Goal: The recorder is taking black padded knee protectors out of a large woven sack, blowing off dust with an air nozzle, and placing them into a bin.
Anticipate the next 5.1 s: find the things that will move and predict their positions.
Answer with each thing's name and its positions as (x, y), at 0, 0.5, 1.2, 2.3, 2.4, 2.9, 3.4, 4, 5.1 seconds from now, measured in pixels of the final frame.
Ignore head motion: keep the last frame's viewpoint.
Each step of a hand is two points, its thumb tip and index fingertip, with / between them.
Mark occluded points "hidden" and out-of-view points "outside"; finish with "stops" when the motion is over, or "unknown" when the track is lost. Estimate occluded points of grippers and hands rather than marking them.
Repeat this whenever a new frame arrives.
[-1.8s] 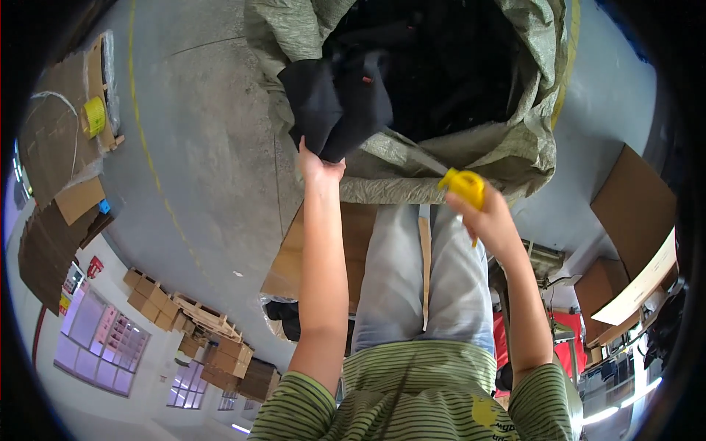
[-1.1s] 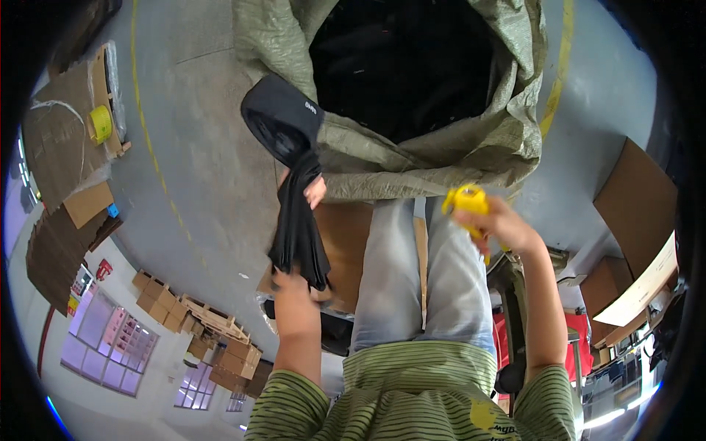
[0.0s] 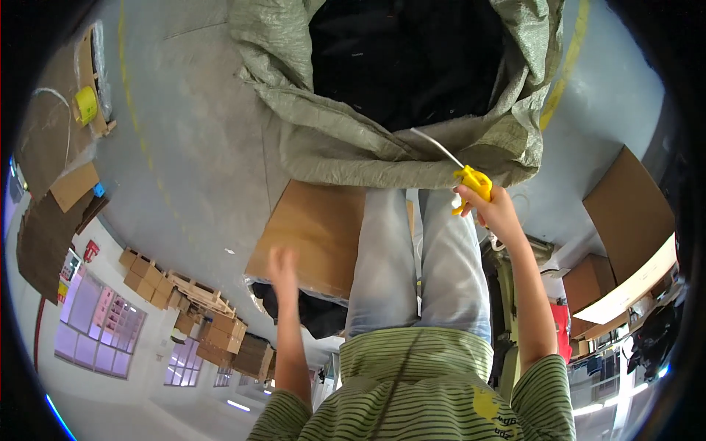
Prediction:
yellow air blow gun: (473, 182) (500, 205) (493, 217) (486, 189) (463, 197) (458, 187) (456, 156) (463, 167) (435, 192)
bunch of black padded protectors: hidden hidden (425, 66) (352, 86) (338, 80) (339, 107) (345, 114) (307, 110) (323, 140)
left hand: (285, 248)/(284, 244) (434, 90)/(418, 68) (427, 25)/(433, 37) (330, 62)/(327, 60) (317, 62)/(307, 58) (306, 92)/(320, 80) (328, 86)/(327, 77) (268, 85)/(308, 70) (311, 120)/(311, 112)
right hand: (458, 192)/(462, 202) (489, 204)/(480, 207) (483, 215)/(472, 216) (471, 191)/(468, 208) (455, 200)/(459, 216) (451, 186)/(453, 201) (443, 163)/(451, 165) (448, 176)/(452, 189) (426, 205)/(444, 215)

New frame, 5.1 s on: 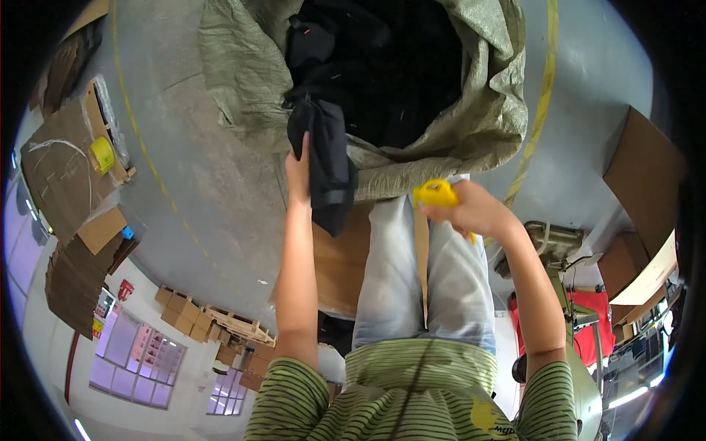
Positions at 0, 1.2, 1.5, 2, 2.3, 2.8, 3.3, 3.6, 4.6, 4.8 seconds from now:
yellow air blow gun: (437, 195) (485, 189) (465, 187) (469, 172) (424, 169) (432, 173) (417, 192) (444, 183) (425, 176) (384, 194)
bunch of black padded protectors: hidden hidden (408, 143) (298, 110) (308, 119) (326, 135) (306, 197) (308, 310) (300, 327) (326, 325)
left hand: (310, 142)/(310, 135) (412, 131)/(389, 133) (426, 167)/(415, 151) (322, 116)/(312, 111) (310, 128)/(307, 124) (302, 117)/(320, 117) (300, 167)/(315, 159) (282, 299)/(298, 291) (309, 310)/(296, 313) (352, 321)/(329, 329)
right hand: (427, 210)/(450, 218) (469, 192)/(474, 205) (448, 191)/(454, 203) (451, 183)/(461, 201) (414, 172)/(433, 179) (417, 176)/(433, 176) (407, 213)/(429, 218) (428, 199)/(450, 208) (410, 192)/(430, 200) (374, 209)/(396, 210)

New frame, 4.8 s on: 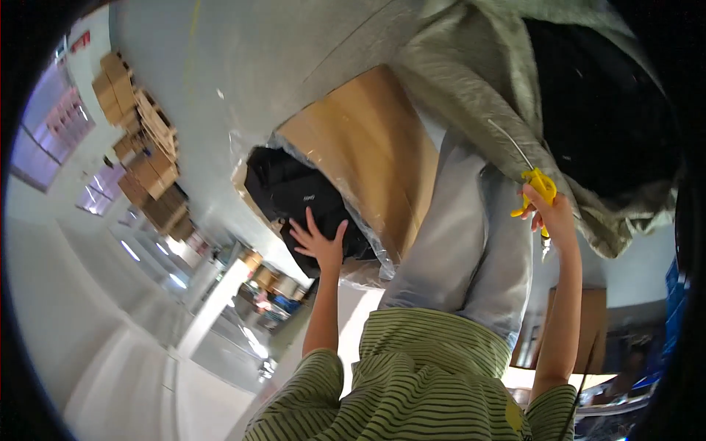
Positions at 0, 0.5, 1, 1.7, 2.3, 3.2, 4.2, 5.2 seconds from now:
yellow air blow gun: (539, 186) (500, 155) (534, 178) (576, 259) (574, 259) (586, 210) (592, 205) (599, 203)
bunch of black padded protectors: (306, 203) (348, 248) hidden hidden hidden hidden hidden hidden
bunch of black padded protectors: hidden hidden hidden hidden (615, 105) (578, 66) (584, 100) (563, 80)
left hand: (340, 220)/(305, 209) (351, 250)/(334, 244) (347, 188)/(339, 178) (633, 107)/(617, 118) (618, 96)/(613, 97) (575, 42)/(546, 33) (589, 73)/(563, 53) (558, 44)/(559, 44)
right hand: (527, 187)/(526, 200) (486, 161)/(497, 173) (521, 178)/(524, 197) (578, 250)/(563, 248) (576, 251)/(561, 251) (583, 206)/(572, 208) (592, 207)/(575, 206) (601, 201)/(586, 208)

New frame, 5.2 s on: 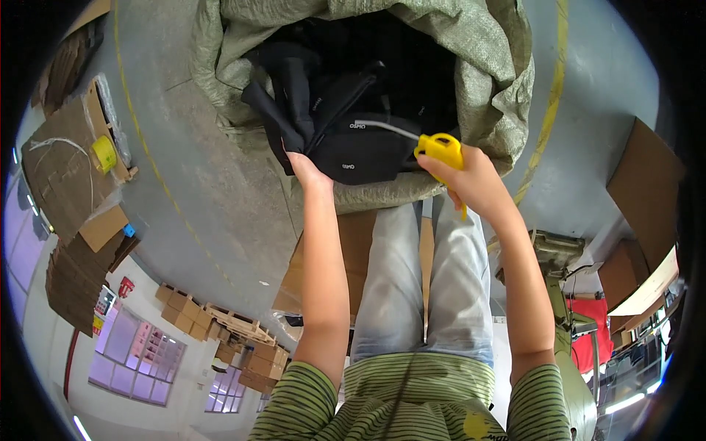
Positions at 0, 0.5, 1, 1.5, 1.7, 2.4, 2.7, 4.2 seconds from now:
yellow air blow gun: (440, 151) (459, 153) (463, 144) (433, 186) (443, 176) (394, 191) (384, 192) (480, 193)
bunch of black padded protectors: (329, 123) (322, 138) (321, 158) (337, 155) (337, 159) (320, 364) (349, 352) hidden
left hand: (283, 131)/(299, 111) (299, 135)/(309, 118) (312, 144)/(324, 144) (307, 141)/(308, 142) (317, 153)/(307, 149) (320, 369)/(327, 361) (362, 356)/(372, 369) (320, 117)/(331, 87)
right hand: (426, 156)/(446, 166) (439, 178)/(450, 189) (447, 140)/(461, 160) (426, 192)/(443, 191) (434, 173)/(453, 183) (380, 201)/(396, 208) (374, 201)/(392, 204) (460, 190)/(460, 202)

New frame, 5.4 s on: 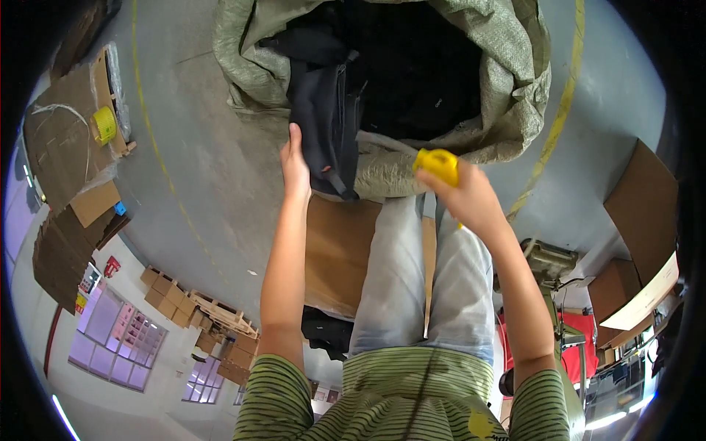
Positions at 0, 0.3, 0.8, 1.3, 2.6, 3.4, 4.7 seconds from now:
yellow air blow gun: (437, 166) (426, 185) (432, 178) (430, 178) (443, 192) (488, 188) (474, 170)
bunch of black padded protectors: (325, 130) (329, 132) (308, 161) (298, 155) (320, 343) hidden hidden
left hand: (291, 126)/(308, 125) (302, 141)/(313, 132) (289, 159)/(300, 149) (295, 165)/(297, 169) (310, 354)/(312, 357) (399, 64)/(383, 83) (372, 116)/(338, 101)
right hand: (418, 190)/(438, 197) (417, 193)/(437, 193) (422, 179)/(436, 193) (411, 199)/(429, 213) (428, 202)/(443, 215) (472, 187)/(473, 203) (458, 171)/(464, 189)

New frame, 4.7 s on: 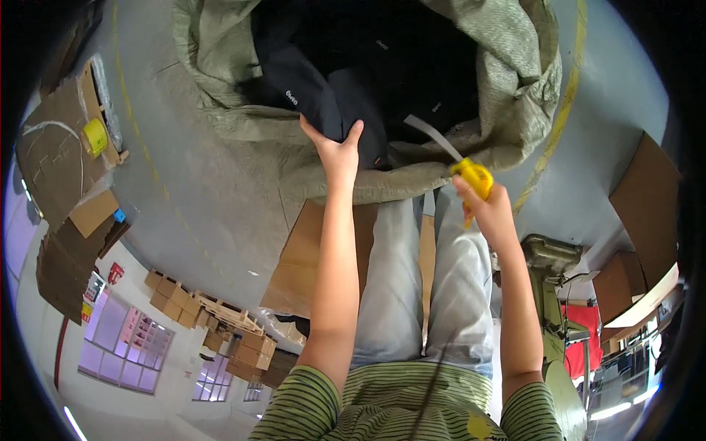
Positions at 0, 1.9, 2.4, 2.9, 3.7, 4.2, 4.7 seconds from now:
yellow air blow gun: (473, 178) (420, 219) (430, 202) (388, 212) (493, 207) (471, 165) (410, 175)
bunch of black padded protectors: (329, 105) (320, 356) (318, 331) (321, 327) hidden hidden hidden
bunch of black padded protectors: hidden hidden hidden hidden (384, 52) (329, 91) (298, 118)
left hand: (357, 120)/(319, 105) (300, 363)/(306, 365) (287, 345)/(288, 342) (276, 319)/(275, 322) (413, 66)/(385, 82) (324, 122)/(312, 122) (278, 151)/(288, 145)
right hand: (454, 180)/(462, 198) (406, 237)/(429, 240) (414, 218)/(438, 219) (378, 227)/(405, 227) (473, 204)/(473, 219) (444, 182)/(457, 200) (390, 197)/(419, 207)

